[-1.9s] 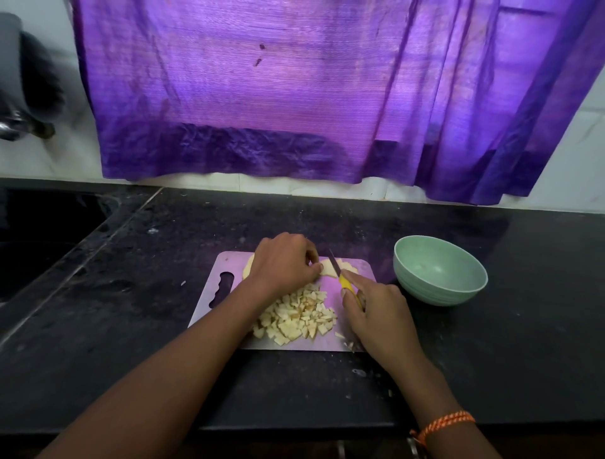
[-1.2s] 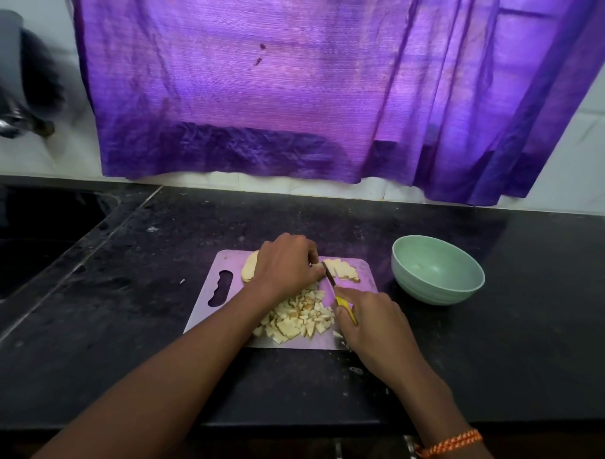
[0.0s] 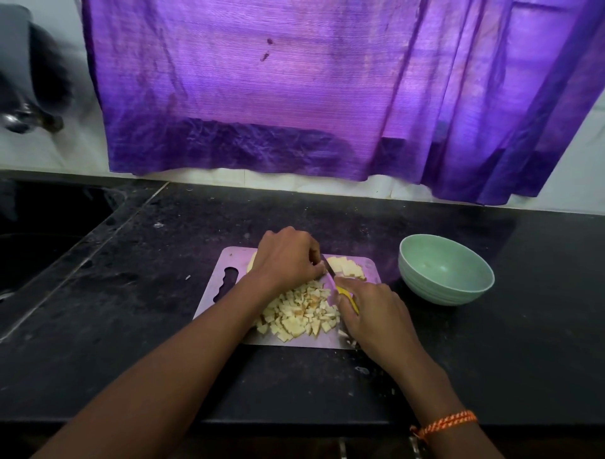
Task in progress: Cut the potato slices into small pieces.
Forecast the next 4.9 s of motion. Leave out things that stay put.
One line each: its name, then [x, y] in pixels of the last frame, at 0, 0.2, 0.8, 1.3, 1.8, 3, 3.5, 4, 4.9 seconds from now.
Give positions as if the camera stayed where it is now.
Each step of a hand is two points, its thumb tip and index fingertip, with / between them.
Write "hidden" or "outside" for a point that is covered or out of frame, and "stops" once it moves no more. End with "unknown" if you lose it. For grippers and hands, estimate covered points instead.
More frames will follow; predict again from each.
yellow-handled knife: [338, 287] [341, 292] [338, 285] [341, 298] [385, 284] [349, 280] stops
oval potato slice: [255, 261] [255, 261] [255, 261] [255, 261] [255, 261] hidden [249, 263] [237, 259] [235, 256]
left hand: [325, 258]/[316, 259] [328, 258]/[316, 257] [307, 250]/[309, 252] [321, 256]/[312, 256] [322, 248]/[329, 247] [287, 235]/[306, 243] [271, 246]/[275, 247] [260, 235]/[272, 238] [241, 249]/[255, 241]
right hand: [340, 290]/[333, 282] [345, 297]/[338, 281] [342, 294]/[335, 272] [345, 304]/[339, 286] [393, 291]/[387, 281] [362, 296]/[355, 272] [356, 288]/[351, 270] stops

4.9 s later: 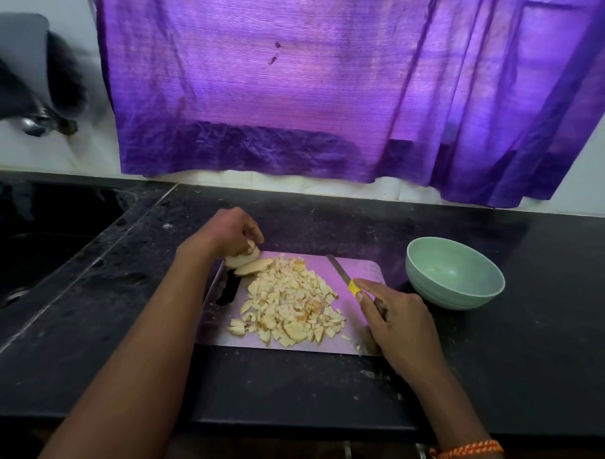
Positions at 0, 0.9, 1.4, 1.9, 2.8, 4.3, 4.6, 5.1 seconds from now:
yellow-handled knife: [353, 286] [371, 278] [361, 288] [357, 294] [356, 288] [353, 295] [361, 304] [370, 316]
small potato end piece: [249, 247] [341, 276] [343, 275] [344, 275] [344, 275] [345, 272] stops
left hand: [248, 251]/[261, 242] [335, 252]/[340, 246] [347, 270]/[341, 258] [349, 270]/[339, 260] [346, 268]/[337, 263] [340, 267]/[328, 266] [349, 270]/[333, 267] [337, 263]/[336, 258]
right hand: [363, 293]/[357, 277] [379, 282]/[374, 272] [364, 302]/[359, 282] [359, 299]/[351, 280] [359, 297]/[351, 275] [353, 300]/[346, 278] [361, 313]/[354, 286] [371, 330]/[366, 303]

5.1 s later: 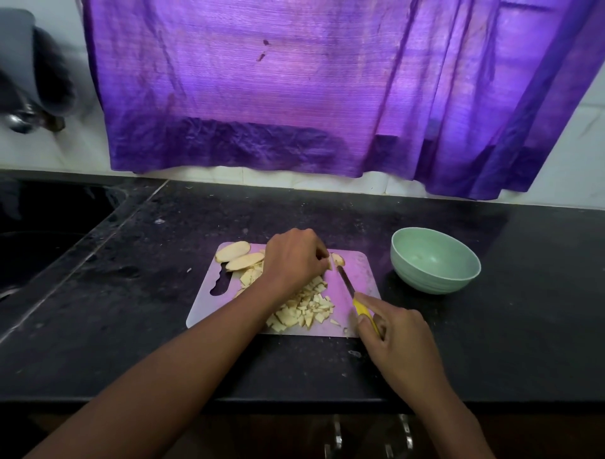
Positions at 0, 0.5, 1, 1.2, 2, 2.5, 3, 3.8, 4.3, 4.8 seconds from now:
yellow-handled knife: [356, 301] [340, 277] [343, 287] [352, 300] [364, 274] [360, 275] [354, 289] [361, 288] [343, 284] [359, 290]
right hand: [358, 314]/[353, 289] [342, 284]/[334, 261] [343, 292]/[337, 274] [354, 308]/[346, 284] [365, 286]/[360, 265] [364, 288]/[358, 264] [352, 296]/[345, 271] [367, 304]/[359, 275] [342, 290]/[336, 277] [361, 306]/[355, 278]

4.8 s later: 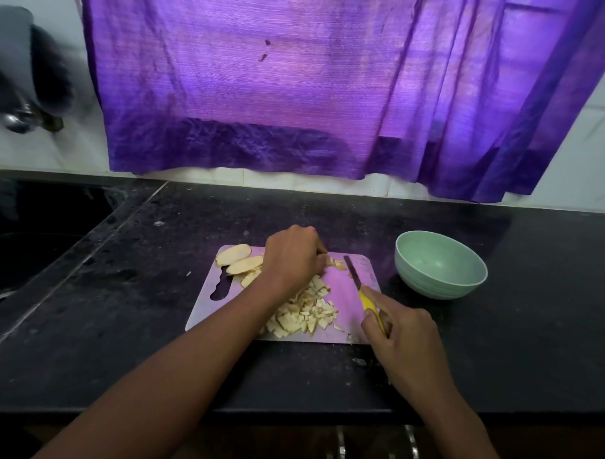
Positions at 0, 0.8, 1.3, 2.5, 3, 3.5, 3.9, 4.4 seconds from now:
yellow-handled knife: [363, 295] [340, 287] [377, 281] [339, 283] [346, 278] [346, 279] [346, 279] [356, 274]
oval potato slice with peel: [245, 265] [245, 265] [245, 265] [245, 265] [245, 265] [246, 262] [241, 258] [334, 242]
left hand: [325, 252]/[323, 253] [325, 254]/[319, 252] [319, 252]/[317, 254] [297, 241]/[309, 250] [253, 255]/[263, 249] [253, 254]/[254, 248] [249, 246]/[258, 245] [334, 237]/[340, 227]
right hand: [366, 313]/[359, 283] [339, 291]/[334, 279] [383, 294]/[377, 273] [349, 292]/[340, 270] [354, 287]/[348, 280] [354, 288]/[345, 273] [354, 288]/[345, 273] [364, 284]/[354, 259]

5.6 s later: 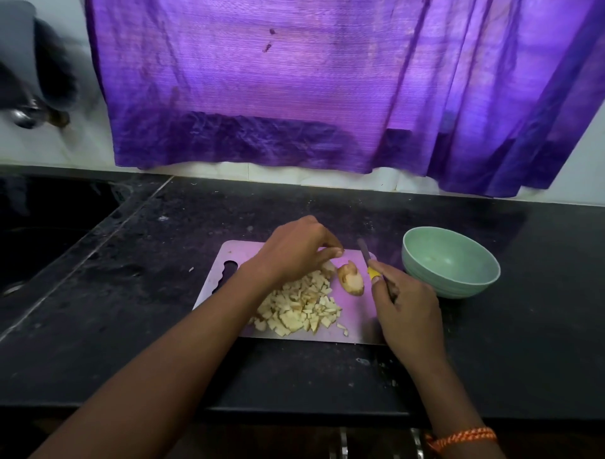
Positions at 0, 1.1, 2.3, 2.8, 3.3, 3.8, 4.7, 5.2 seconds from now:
yellow-handled knife: [372, 271] [355, 281] [377, 272] [375, 273] [371, 279] [378, 278] [377, 273] [367, 282]
oval potato slice: hidden [289, 222] [238, 260] stops
oval potato slice with peel: [351, 279] [351, 279] [352, 280] [348, 278] [348, 278] [340, 276] stops
left hand: [342, 249]/[342, 246] [284, 202]/[287, 209] [340, 264]/[365, 258] [333, 247]/[338, 248] [343, 250]/[347, 249] [343, 269]/[350, 267] [348, 252]/[352, 247] [345, 252]/[341, 250]
right hand: [380, 277]/[369, 257] [357, 290]/[350, 267] [383, 274]/[370, 257] [378, 280]/[371, 260] [371, 283]/[364, 269] [381, 283]/[374, 266] [378, 283]/[375, 261] [367, 292]/[364, 269]

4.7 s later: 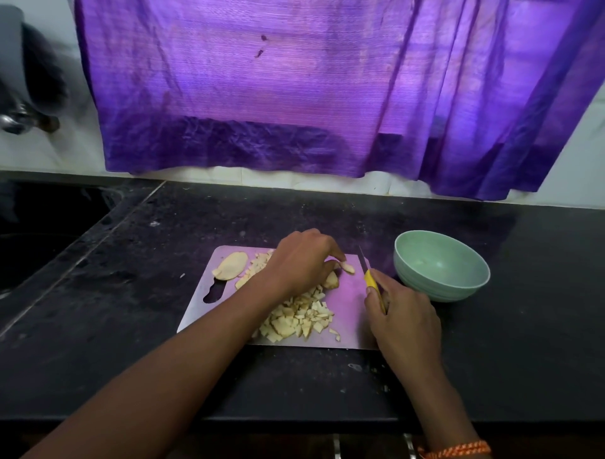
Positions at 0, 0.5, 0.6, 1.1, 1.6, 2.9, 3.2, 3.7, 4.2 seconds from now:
yellow-handled knife: [369, 277] [359, 286] [357, 288] [359, 302] [354, 288] [371, 291] [338, 297] [381, 285] [361, 287]
oval potato slice with peel: [330, 279] [330, 279] [330, 279] [330, 279] [330, 279] [326, 266] [321, 232] [343, 271] [340, 273]
left hand: [340, 257]/[345, 252] [338, 256]/[334, 254] [338, 256]/[335, 255] [342, 257]/[333, 254] [326, 245]/[326, 247] [332, 279]/[337, 263] [325, 227]/[321, 226] [338, 256]/[341, 253] [345, 280]/[340, 258]
right hand: [370, 288]/[367, 266] [360, 297]/[356, 273] [359, 297]/[355, 274] [356, 309]/[349, 288] [359, 299]/[351, 276] [375, 297]/[368, 285] [350, 311]/[342, 298] [380, 292]/[376, 280] [361, 300]/[358, 281]

